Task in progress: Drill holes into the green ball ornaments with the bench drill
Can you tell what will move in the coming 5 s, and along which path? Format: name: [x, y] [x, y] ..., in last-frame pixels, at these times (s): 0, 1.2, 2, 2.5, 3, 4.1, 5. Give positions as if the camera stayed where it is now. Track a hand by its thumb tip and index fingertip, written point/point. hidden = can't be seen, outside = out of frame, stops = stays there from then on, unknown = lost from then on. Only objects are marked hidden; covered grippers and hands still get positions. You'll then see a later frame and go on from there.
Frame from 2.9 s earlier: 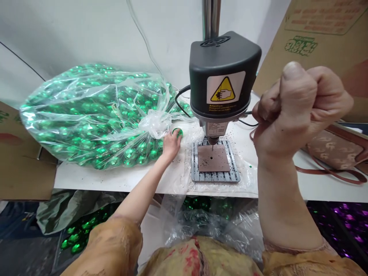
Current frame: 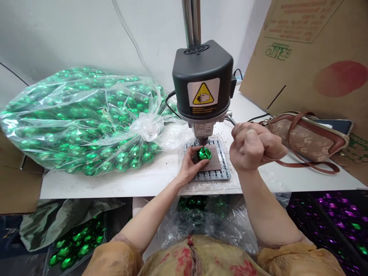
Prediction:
drill press feed lever: [232, 121] [229, 125] [225, 124] [224, 122] [222, 127] [227, 119] [228, 117]
left hand: [209, 159]/[201, 148] [178, 201]/[172, 194] [98, 137]/[98, 136] [98, 157]/[86, 162] [113, 138]/[93, 138] [166, 158]/[167, 158] [186, 137]/[186, 134]
right hand: [244, 134]/[252, 150] [245, 86]/[253, 117] [246, 91]/[252, 119] [244, 88]/[251, 117] [248, 88]/[255, 120] [252, 83]/[254, 116] [256, 79]/[258, 115]

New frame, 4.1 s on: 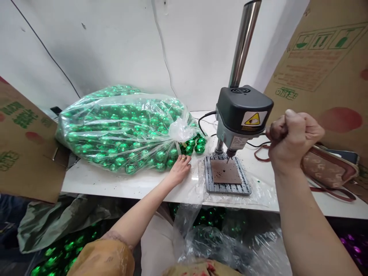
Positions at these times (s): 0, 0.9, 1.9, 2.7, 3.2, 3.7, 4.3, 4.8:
green ball ornament: [200, 149] [204, 144] [223, 161] [228, 166] [228, 166] [228, 166] [226, 168] hidden
left hand: [187, 167]/[187, 167] [207, 149]/[207, 147] [226, 165]/[220, 155] [231, 172]/[225, 160] [232, 172]/[226, 160] [233, 172]/[225, 160] [232, 175]/[223, 164] [227, 202]/[227, 191]
right hand: [287, 113]/[287, 133] [290, 111]/[290, 133] [291, 111]/[291, 132] [291, 115]/[291, 137] [289, 132]/[288, 151] [287, 139]/[287, 158] [289, 111]/[294, 132] [293, 110]/[294, 131]

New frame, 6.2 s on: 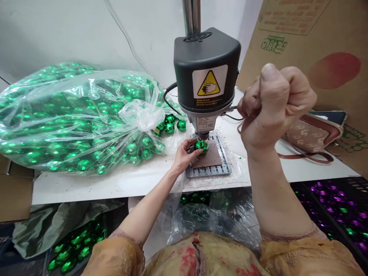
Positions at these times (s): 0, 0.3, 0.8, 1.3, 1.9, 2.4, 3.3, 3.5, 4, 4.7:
green ball ornament: [201, 146] [205, 151] [204, 150] [205, 150] [205, 149] [212, 203] hidden hidden hidden hidden
green ball ornament: [181, 125] [181, 125] [181, 125] [181, 125] [181, 125] [181, 125] [188, 146] [196, 152] [199, 150] [204, 148]
left hand: [203, 150]/[197, 141] [208, 156]/[202, 144] [209, 155]/[202, 144] [208, 155]/[202, 144] [209, 154]/[202, 144] [216, 211]/[216, 195] [190, 145]/[186, 136] [201, 156]/[196, 144] [205, 154]/[201, 143] [209, 154]/[201, 142]
right hand: [266, 68]/[264, 105] [265, 68]/[261, 106] [265, 100]/[266, 131] [257, 113]/[260, 137] [256, 108]/[259, 134] [266, 63]/[268, 99] [270, 67]/[263, 108] [269, 67]/[263, 108] [267, 69]/[263, 109] [266, 64]/[265, 106]

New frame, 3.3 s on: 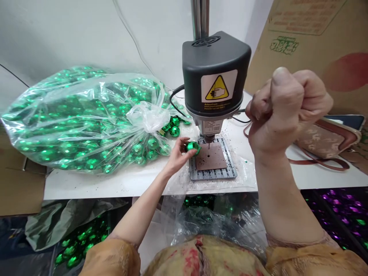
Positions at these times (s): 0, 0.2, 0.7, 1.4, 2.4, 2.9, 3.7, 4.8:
green ball ornament: [193, 148] [202, 154] [206, 152] [211, 150] [211, 151] [212, 151] [219, 201] hidden
green ball ornament: [174, 131] [174, 131] [174, 131] [174, 131] [174, 131] [174, 131] [174, 131] [192, 139]
left hand: [195, 147]/[191, 138] [205, 158]/[201, 146] [210, 156]/[206, 145] [214, 156]/[206, 144] [215, 157]/[207, 146] [215, 157]/[207, 146] [225, 212]/[220, 196] [194, 139]/[188, 133]
right hand: [283, 70]/[274, 112] [282, 70]/[274, 112] [279, 73]/[274, 113] [279, 68]/[276, 110] [273, 109]/[273, 137] [262, 128]/[266, 146] [274, 65]/[279, 103] [276, 73]/[274, 112]

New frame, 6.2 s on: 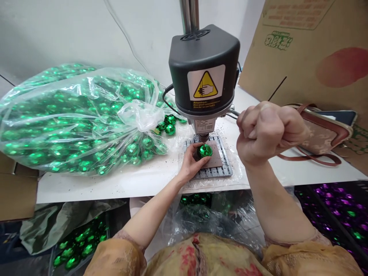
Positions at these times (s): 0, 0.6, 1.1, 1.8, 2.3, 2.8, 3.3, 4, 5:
green ball ornament: [205, 151] [205, 150] [212, 189] hidden hidden hidden hidden hidden hidden
green ball ornament: [170, 130] [170, 130] [170, 130] [169, 129] [187, 137] [200, 148] [206, 151] [206, 151] [210, 190]
left hand: [211, 157]/[203, 145] [211, 157]/[203, 145] [220, 198]/[213, 184] [174, 135]/[178, 130] [184, 133]/[183, 127] [201, 153]/[197, 141] [209, 158]/[203, 145] [209, 159]/[202, 145] [214, 197]/[210, 181]
right hand: [265, 108]/[266, 137] [248, 133]/[256, 149] [266, 67]/[270, 106] [269, 72]/[264, 115] [269, 73]/[264, 115] [270, 74]/[264, 116] [271, 74]/[269, 117] [259, 117]/[261, 141] [266, 50]/[271, 91]

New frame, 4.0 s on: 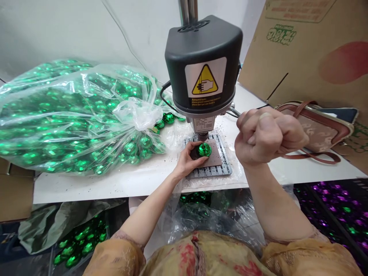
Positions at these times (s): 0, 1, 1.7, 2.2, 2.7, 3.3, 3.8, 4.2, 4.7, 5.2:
drill press feed lever: [235, 112] [237, 105] [235, 104] [236, 104] [238, 105] [238, 106] [236, 110] [235, 112] [235, 115] [237, 105]
green ball ornament: [205, 150] [209, 192] hidden hidden hidden hidden hidden hidden hidden hidden
green ball ornament: [168, 118] [168, 118] [166, 118] [178, 131] [198, 150] [206, 151] [206, 150] [206, 150] [206, 151] [215, 194]
left hand: [208, 158]/[201, 144] [213, 197]/[210, 180] [176, 118]/[178, 117] [179, 126]/[179, 122] [198, 152]/[192, 141] [207, 156]/[201, 142] [208, 157]/[201, 143] [208, 156]/[201, 143] [208, 157]/[202, 143] [220, 195]/[214, 178]
right hand: [262, 115]/[262, 140] [272, 41]/[276, 86] [272, 54]/[270, 101] [272, 57]/[266, 105] [272, 57]/[270, 104] [273, 65]/[272, 110] [266, 104]/[268, 134] [258, 120]/[263, 142] [249, 133]/[257, 148] [271, 38]/[274, 86]

